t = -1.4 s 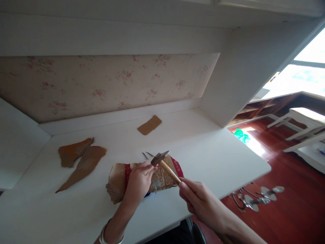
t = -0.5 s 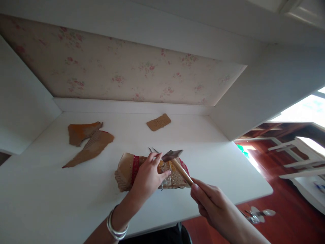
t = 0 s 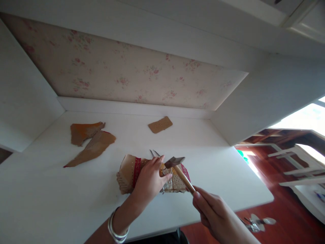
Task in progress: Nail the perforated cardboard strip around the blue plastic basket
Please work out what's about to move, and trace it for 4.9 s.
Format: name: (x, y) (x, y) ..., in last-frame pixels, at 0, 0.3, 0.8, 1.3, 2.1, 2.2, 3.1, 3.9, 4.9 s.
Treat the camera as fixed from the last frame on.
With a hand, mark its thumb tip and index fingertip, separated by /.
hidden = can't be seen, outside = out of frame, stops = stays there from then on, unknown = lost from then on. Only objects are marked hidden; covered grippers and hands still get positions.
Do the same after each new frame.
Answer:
wooden-handled hammer: (187, 183) (186, 184) (189, 183) (191, 179) (193, 161) (193, 160) (195, 169) stops
perforated cardboard strip with red bands: (154, 174) (154, 174) (154, 175) (154, 175) (156, 175) (156, 175) (156, 175) (161, 174) (155, 173)
small steel nail: (157, 153) (157, 153) (157, 153) (157, 153) (157, 153) (157, 153) (157, 153) (168, 139) (182, 163)
left hand: (168, 174)/(166, 157) (168, 174)/(166, 157) (168, 174)/(166, 158) (168, 174)/(166, 157) (128, 168)/(129, 163) (118, 171)/(117, 167) (134, 200)/(143, 196) (152, 193)/(155, 184) (149, 187)/(155, 183)
right hand: (193, 192)/(195, 211) (192, 193)/(193, 211) (193, 189)/(196, 208) (194, 187)/(195, 204) (192, 162)/(192, 165) (191, 163)/(192, 164) (164, 157)/(163, 154) (172, 144)/(169, 141) (183, 171)/(183, 165)

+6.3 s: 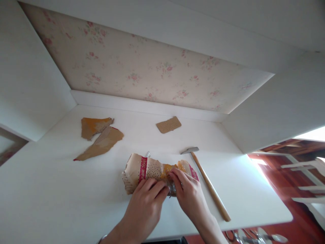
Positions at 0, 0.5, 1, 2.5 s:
left hand: (161, 195)/(170, 191) (162, 194)/(171, 190) (167, 177)/(171, 170) (168, 173)/(169, 172)
right hand: (174, 175)/(168, 176) (173, 175)/(167, 176) (172, 177)/(166, 179) (208, 173)/(201, 178)

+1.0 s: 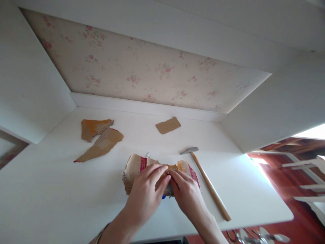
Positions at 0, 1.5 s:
right hand: (172, 177)/(166, 180) (208, 173)/(201, 178)

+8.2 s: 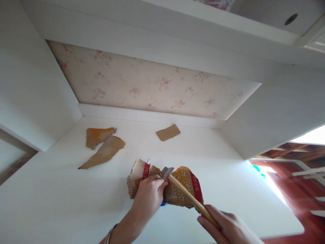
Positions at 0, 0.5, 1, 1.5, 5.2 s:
wooden-handled hammer: hidden hidden (200, 193) (229, 181) hidden
left hand: (165, 181)/(168, 187) (164, 182)/(167, 190) (165, 182)/(168, 187) (165, 185)/(168, 179) (172, 207)/(178, 199)

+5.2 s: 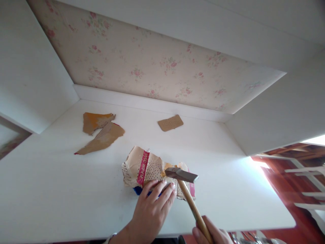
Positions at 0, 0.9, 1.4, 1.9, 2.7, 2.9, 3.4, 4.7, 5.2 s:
wooden-handled hammer: hidden hidden hidden (204, 187) (198, 175) (203, 182) stops
perforated cardboard strip with red bands: (159, 174) (160, 174) (160, 173) (160, 175) (154, 173) (154, 173) (153, 176) (160, 178) (167, 179)
small steel nail: (148, 152) (148, 152) (148, 152) (148, 152) (148, 152) (148, 152) (145, 154) (190, 150) (201, 173)
left hand: (171, 199)/(178, 191) (172, 201)/(178, 192) (171, 200)/(177, 192) (171, 201)/(179, 191) (167, 201)/(174, 187) (168, 201)/(173, 189) (167, 198)/(172, 191) (168, 204)/(176, 192) (178, 204)/(187, 194)

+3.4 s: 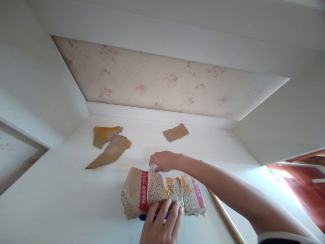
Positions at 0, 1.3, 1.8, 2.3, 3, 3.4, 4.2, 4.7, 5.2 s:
perforated cardboard strip with red bands: (162, 192) (170, 194) (177, 196) (173, 196) (164, 192) (160, 191) (161, 189) stops
small steel nail: (153, 167) (200, 163) (214, 189) (236, 230) (207, 201) (183, 189) (176, 184) (174, 184) (173, 184)
left hand: (178, 217)/(183, 209) (180, 224)/(188, 210) (190, 225)/(199, 213) (181, 232)/(192, 222) (170, 226)/(180, 218) (175, 221)/(183, 212) (177, 219)/(184, 208) (178, 218)/(185, 207) (180, 217)/(185, 206)
right hand: (156, 172)/(152, 169) (201, 164)/(197, 165) unknown

